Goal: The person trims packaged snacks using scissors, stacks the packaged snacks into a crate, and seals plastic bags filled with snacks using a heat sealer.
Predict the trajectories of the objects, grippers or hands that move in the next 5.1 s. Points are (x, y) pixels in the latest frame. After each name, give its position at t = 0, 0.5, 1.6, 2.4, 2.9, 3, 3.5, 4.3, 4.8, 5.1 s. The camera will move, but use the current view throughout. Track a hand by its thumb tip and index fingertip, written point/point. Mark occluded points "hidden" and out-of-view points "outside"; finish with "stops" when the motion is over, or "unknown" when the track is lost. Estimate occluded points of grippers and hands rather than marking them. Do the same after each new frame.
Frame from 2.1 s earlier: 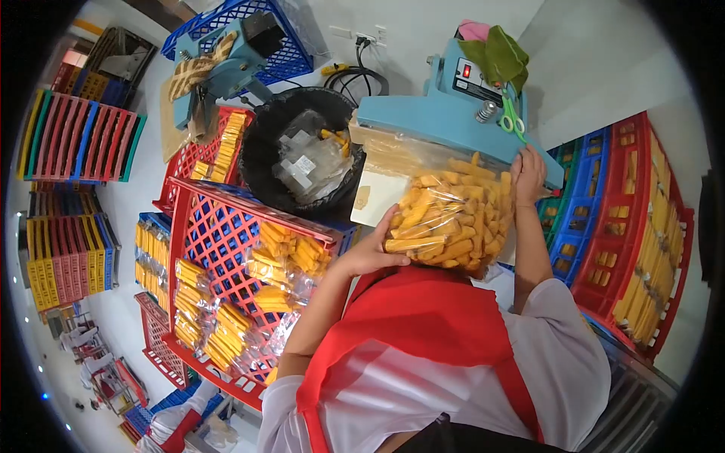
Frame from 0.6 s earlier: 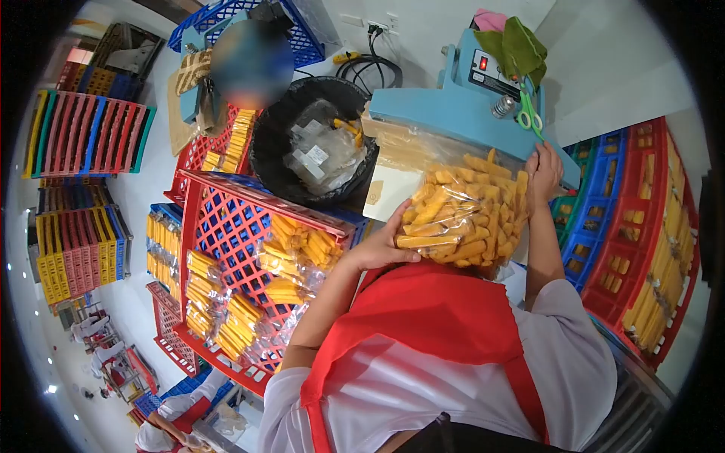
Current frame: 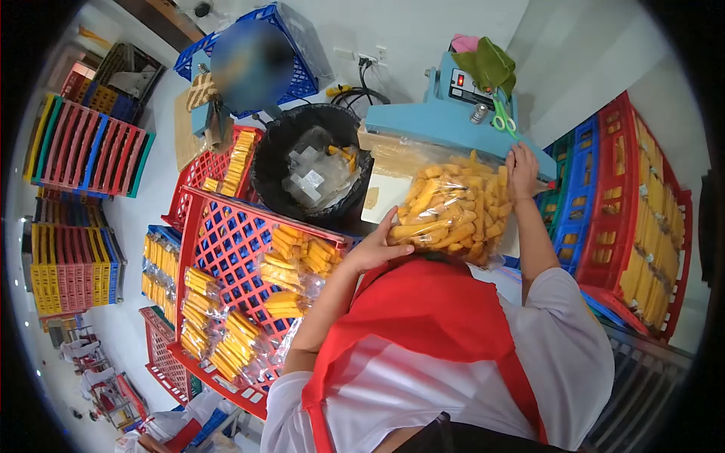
left hand: (412, 249)/(397, 207) (397, 258)/(389, 225) (396, 151)/(394, 151) (409, 135)/(411, 136) (415, 138)/(412, 143) (414, 137)/(411, 143) (417, 140)/(414, 145) (414, 142)/(404, 132) (408, 142)/(403, 145) (419, 151)/(420, 160)
right hand: (512, 154)/(514, 146) (515, 150)/(516, 140) (533, 163)/(529, 157) (521, 182)/(515, 180) (520, 201)/(515, 199) (521, 202)/(516, 200) (517, 193)/(512, 192) (525, 205)/(520, 202) (525, 205)/(522, 203) (518, 182)/(512, 183)

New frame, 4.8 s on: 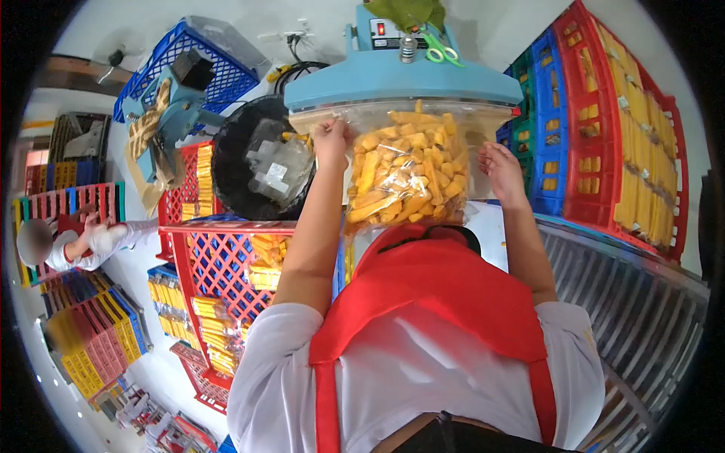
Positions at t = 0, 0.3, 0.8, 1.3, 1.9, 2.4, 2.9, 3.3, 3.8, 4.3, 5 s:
left hand: (340, 116)/(337, 119) (353, 122)/(361, 129) (362, 128)/(367, 129) (362, 127)/(367, 127) (361, 136)/(365, 137) (357, 140)/(359, 137) stops
right hand: (489, 145)/(485, 144) (475, 122)/(469, 124) (465, 106)/(459, 108) (465, 109)/(462, 112) (472, 106)/(470, 106) (468, 107)/(469, 104) (469, 110)/(477, 103) (467, 108)/(477, 98) (474, 105)/(471, 106) (472, 106)/(469, 105) (468, 103)/(464, 106)

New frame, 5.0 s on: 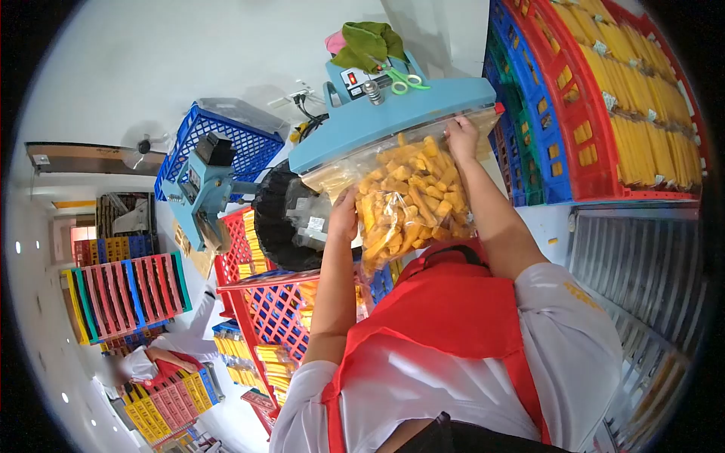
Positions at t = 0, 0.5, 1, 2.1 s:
large clear bag of yellow snack pieces: (412, 198) (409, 199) (407, 199) (360, 231)
left hand: (354, 188)/(362, 183) (354, 185)/(360, 184) (354, 184)/(361, 181) (317, 218)/(338, 209)
right hand: (449, 118)/(447, 123) (456, 123)/(459, 123) (437, 130)/(437, 131) (349, 241)/(349, 238)

